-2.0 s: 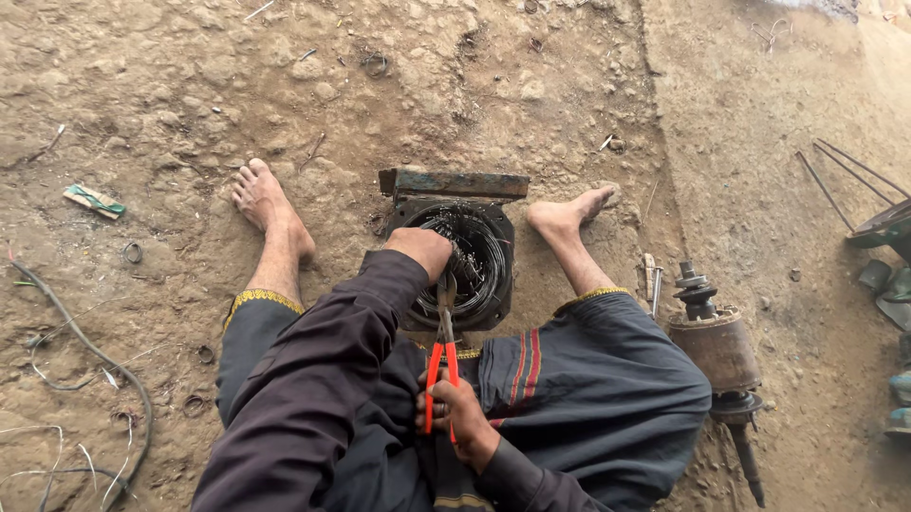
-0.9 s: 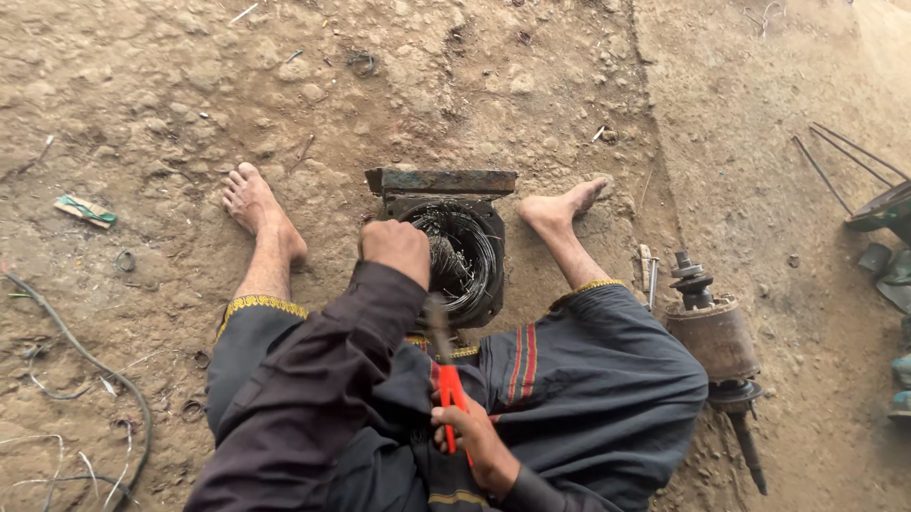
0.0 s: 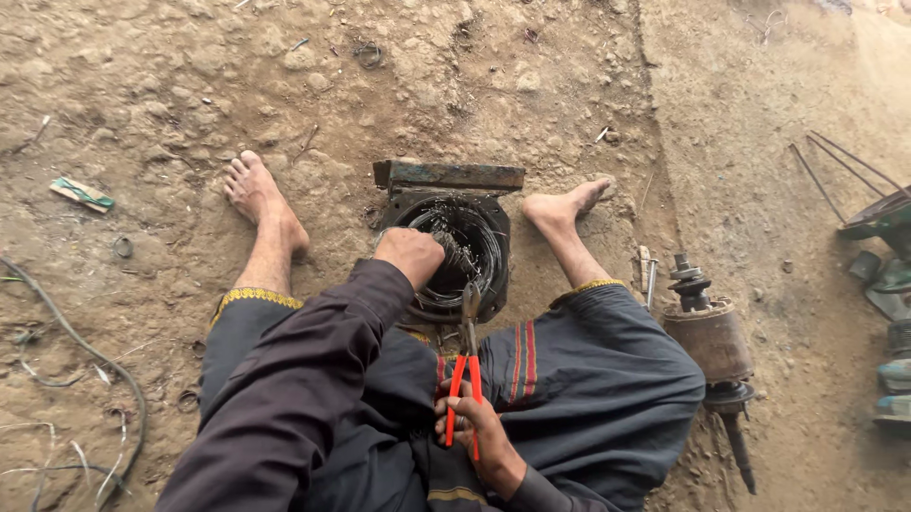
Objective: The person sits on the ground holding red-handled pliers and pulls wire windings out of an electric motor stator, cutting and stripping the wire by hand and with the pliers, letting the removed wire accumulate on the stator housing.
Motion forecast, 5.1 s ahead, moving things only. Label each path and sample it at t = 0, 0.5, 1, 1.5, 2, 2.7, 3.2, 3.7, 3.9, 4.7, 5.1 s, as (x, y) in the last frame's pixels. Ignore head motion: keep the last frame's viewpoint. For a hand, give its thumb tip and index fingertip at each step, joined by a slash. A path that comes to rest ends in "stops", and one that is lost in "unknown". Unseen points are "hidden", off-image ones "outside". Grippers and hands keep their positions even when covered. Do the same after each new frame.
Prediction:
red-handled pliers: (468, 357) (467, 348) (462, 350) (459, 349) (451, 333) (446, 335) (439, 339) (443, 351) (452, 342) (430, 350) (431, 351)
left hand: (427, 254)/(426, 257) (438, 246)/(437, 250) (435, 244)/(436, 247) (439, 258)/(441, 256) (446, 266)/(455, 244) (443, 267)/(448, 238) (435, 263)/(440, 244) (409, 290)/(430, 256) (405, 258)/(415, 250) (400, 280)/(398, 278) (391, 279)/(390, 282)
right hand: (457, 401)/(443, 387) (466, 391)/(443, 385) (461, 389)/(436, 388) (459, 394)/(434, 388) (446, 373)/(427, 368) (427, 365)/(421, 363) (424, 350)/(419, 367) (431, 372)/(420, 383) (439, 361)/(427, 380) (423, 376)/(417, 386) (419, 379)/(411, 382)

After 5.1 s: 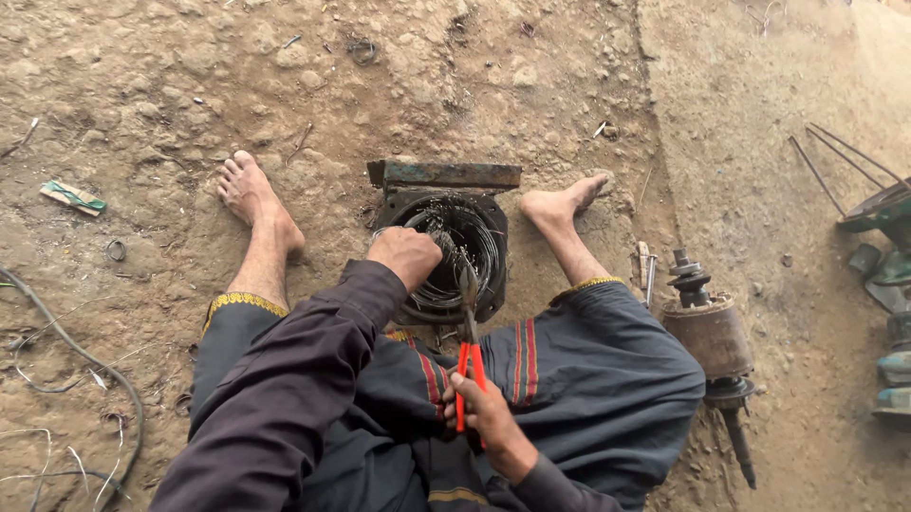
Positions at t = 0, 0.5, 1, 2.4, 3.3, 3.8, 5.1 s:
red-handled pliers: (470, 343) (442, 342) (437, 345) (456, 350) stops
left hand: (421, 257)/(419, 261) (419, 258)/(419, 259) (408, 277)/(415, 264) (425, 277)/(417, 281) (413, 273)/(400, 221) (407, 230)/(384, 210) (412, 277)/(412, 279)
right hand: (458, 376)/(446, 380) (433, 367)/(424, 383) (425, 369)/(422, 376) (448, 378)/(445, 395) (443, 382)/(438, 390) stops

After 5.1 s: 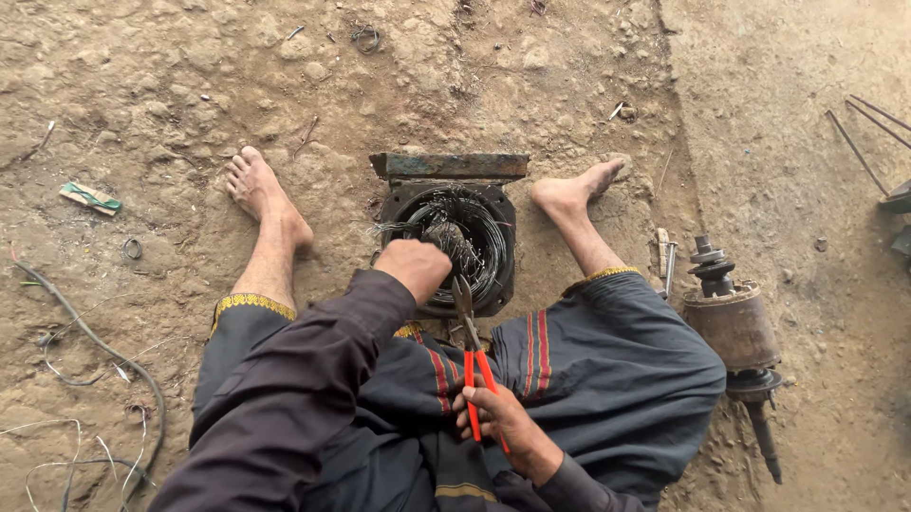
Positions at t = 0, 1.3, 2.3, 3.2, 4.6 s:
red-handled pliers: (474, 351) (469, 353) (459, 351) (452, 339) (547, 319)
left hand: (431, 269)/(431, 272) (431, 265)/(430, 269) (420, 257)/(425, 259) (429, 251)/(431, 252) (413, 188)/(409, 174)
right hand: (469, 389)/(457, 390) (464, 389)/(451, 387) (454, 385)/(445, 390) (429, 356)/(433, 365) (519, 338)/(525, 321)

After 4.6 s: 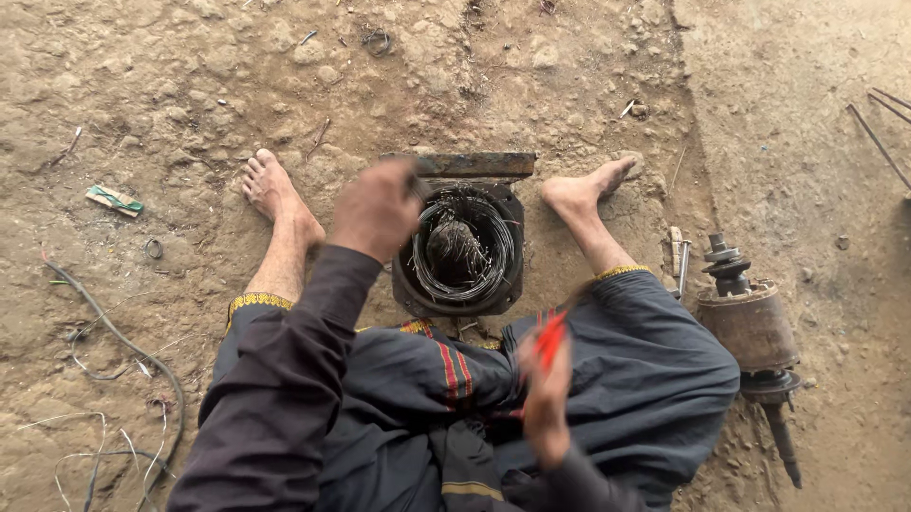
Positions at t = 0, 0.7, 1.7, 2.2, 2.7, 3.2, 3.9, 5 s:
red-handled pliers: (557, 321) (539, 296) (617, 241) (527, 356) (505, 374) (489, 379) (492, 380) (467, 346)
motor stator with wire windings: (458, 238) (448, 258) (450, 226) stops
left hand: (422, 190)/(418, 176) (420, 207)/(412, 177) (433, 236)/(417, 216) (416, 268)/(427, 259) (426, 269)/(425, 270) (426, 267)/(427, 264) (434, 265)/(443, 250) (448, 259)/(431, 257)
right hand: (528, 341)/(534, 323) (531, 259)/(564, 254) (590, 271)/(580, 255) (528, 401)/(499, 381) (508, 420)/(485, 402) (494, 423)/(474, 408) (494, 424)/(476, 411) (460, 383)/(451, 385)

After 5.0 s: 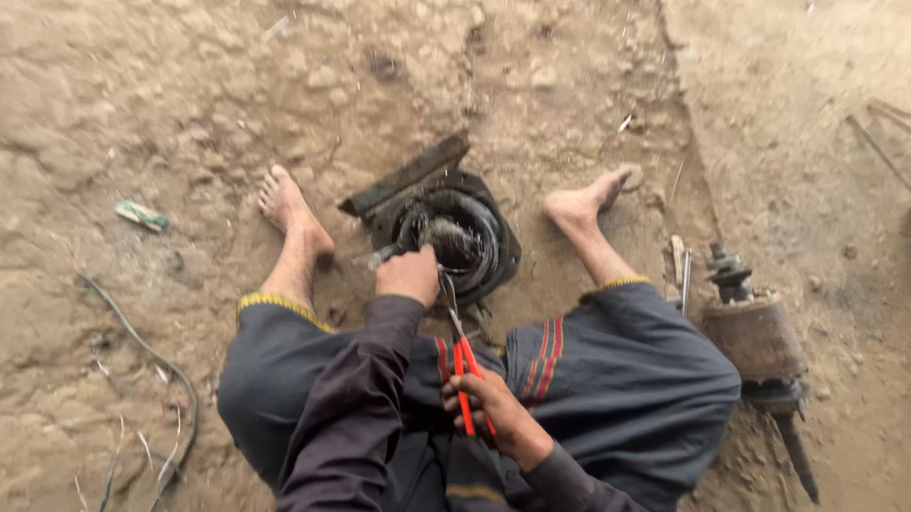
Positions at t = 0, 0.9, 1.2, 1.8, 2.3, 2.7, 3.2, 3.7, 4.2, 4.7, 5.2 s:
red-handled pliers: (461, 343) (463, 326) (460, 322) (460, 321) (475, 347) (471, 333) (468, 354) (503, 353) (498, 352) (495, 353) (491, 349)
left hand: (443, 261)/(428, 259) (445, 253)/(435, 249) (438, 258)/(432, 251) (443, 274)/(423, 259) (410, 251)/(412, 249) (439, 280)/(440, 256) (436, 284)/(434, 259) (477, 321)/(448, 275) (479, 312)/(451, 260) (479, 289)/(469, 243) (438, 264)/(455, 258)
right hand: (455, 376)/(447, 381) (455, 338)/(446, 352) (440, 342)/(443, 353) (442, 345)/(446, 354) (453, 357)/(461, 356) (452, 351)/(451, 352) (454, 382)/(450, 371) (485, 386)/(471, 369) (480, 386)/(471, 369) (477, 387)/(466, 377) (477, 384)/(469, 366)

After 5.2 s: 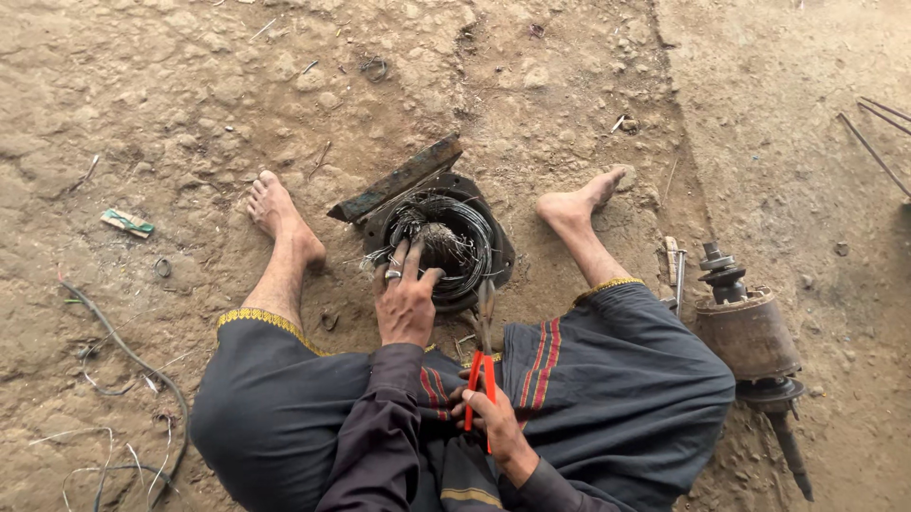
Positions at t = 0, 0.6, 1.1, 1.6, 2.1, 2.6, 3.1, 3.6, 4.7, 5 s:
red-handled pliers: (483, 354) (471, 355) (454, 346) (460, 359) (456, 346) (446, 329) (438, 330) (440, 326) (496, 355) (468, 353)
left hand: (427, 271)/(444, 264) (425, 288)/(442, 270) (424, 281)/(409, 279) (423, 265)/(410, 268) (427, 259)/(417, 257) (430, 254)/(424, 255) (428, 257)/(427, 259) (429, 257)/(424, 262) (440, 279)/(432, 281) (429, 270)/(418, 282)
right hand: (469, 391)/(461, 372) (463, 393)/(455, 379) (445, 378)/(441, 373) (458, 395)/(443, 395) (454, 380)/(439, 384) (433, 352)/(421, 371) (416, 340)/(417, 352) (417, 339)/(413, 347) (470, 370)/(461, 363) (446, 383)/(445, 363)

